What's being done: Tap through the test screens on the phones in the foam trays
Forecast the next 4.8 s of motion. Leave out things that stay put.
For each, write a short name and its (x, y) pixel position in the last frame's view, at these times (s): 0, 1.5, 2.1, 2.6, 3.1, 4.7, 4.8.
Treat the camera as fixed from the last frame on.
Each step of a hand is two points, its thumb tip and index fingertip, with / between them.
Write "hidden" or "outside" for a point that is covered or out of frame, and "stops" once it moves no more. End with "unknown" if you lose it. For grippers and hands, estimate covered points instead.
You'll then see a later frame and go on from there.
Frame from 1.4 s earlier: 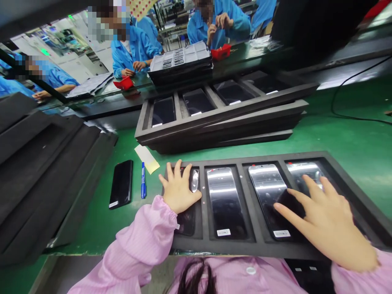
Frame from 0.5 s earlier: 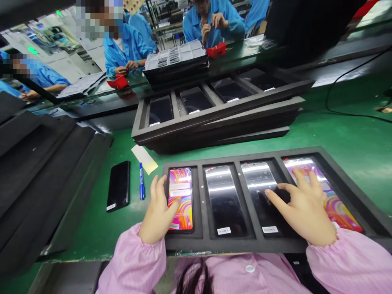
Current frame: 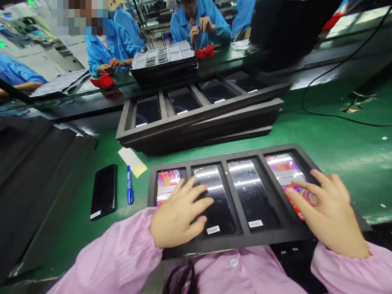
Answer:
left hand: (203, 214)/(213, 202) (156, 216)/(167, 207) (192, 184)/(200, 174) (144, 221)/(147, 200) (156, 235)/(155, 220) (156, 222)/(150, 206) (160, 224)/(161, 213)
right hand: (287, 191)/(288, 185) (280, 224)/(261, 215) (347, 223)/(320, 203) (324, 223)/(300, 209) (267, 235)/(250, 217) unknown

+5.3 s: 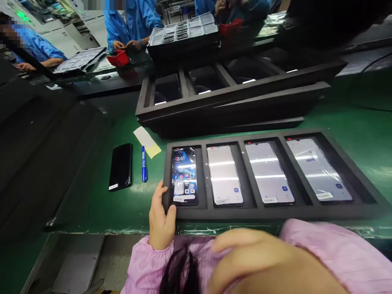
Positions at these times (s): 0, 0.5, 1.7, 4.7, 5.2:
left hand: (172, 203)/(167, 188) (179, 208)/(178, 194) (188, 204)/(188, 192) unknown

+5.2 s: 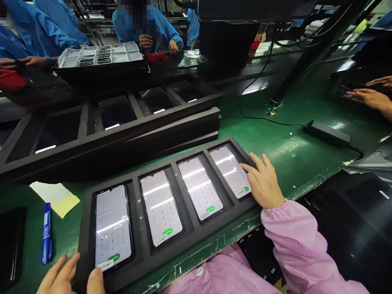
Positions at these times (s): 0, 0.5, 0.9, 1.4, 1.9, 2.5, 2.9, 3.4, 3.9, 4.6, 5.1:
right hand: (251, 173)/(242, 166) (239, 211)/(228, 209) (165, 249)/(160, 242) (172, 244)/(167, 234) (163, 249)/(161, 235) (174, 238)/(171, 224) (160, 244)/(159, 230) (160, 242)/(159, 229) (173, 232)/(171, 222) stops

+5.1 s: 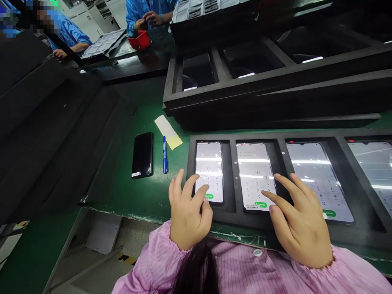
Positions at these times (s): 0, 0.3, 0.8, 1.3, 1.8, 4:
left hand: (201, 199)/(209, 188) (204, 202)/(211, 188) (197, 201)/(205, 189) (204, 202)/(212, 192) (208, 208)/(216, 199) (189, 195)/(184, 176)
right hand: (273, 204)/(264, 195) (272, 204)/(264, 195) (274, 204)/(266, 196) (281, 208)/(270, 203) (283, 207)/(272, 201) unknown

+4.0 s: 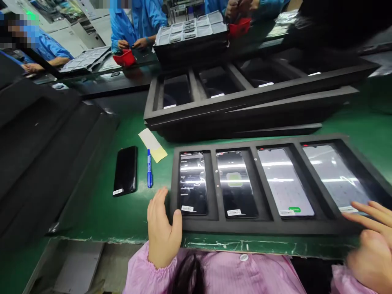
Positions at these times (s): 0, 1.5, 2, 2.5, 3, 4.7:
left hand: (174, 209)/(168, 189) (227, 211)/(233, 200) stops

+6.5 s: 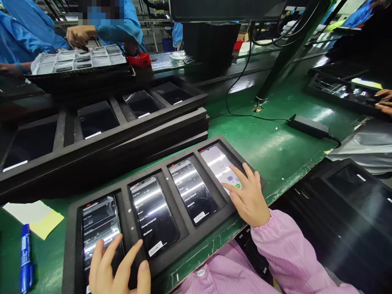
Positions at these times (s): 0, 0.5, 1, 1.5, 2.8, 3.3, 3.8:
right hand: (234, 190)/(223, 186) (241, 192)/(228, 189) (241, 192)/(229, 189) (222, 202)/(216, 200) (162, 288)/(162, 283) unknown

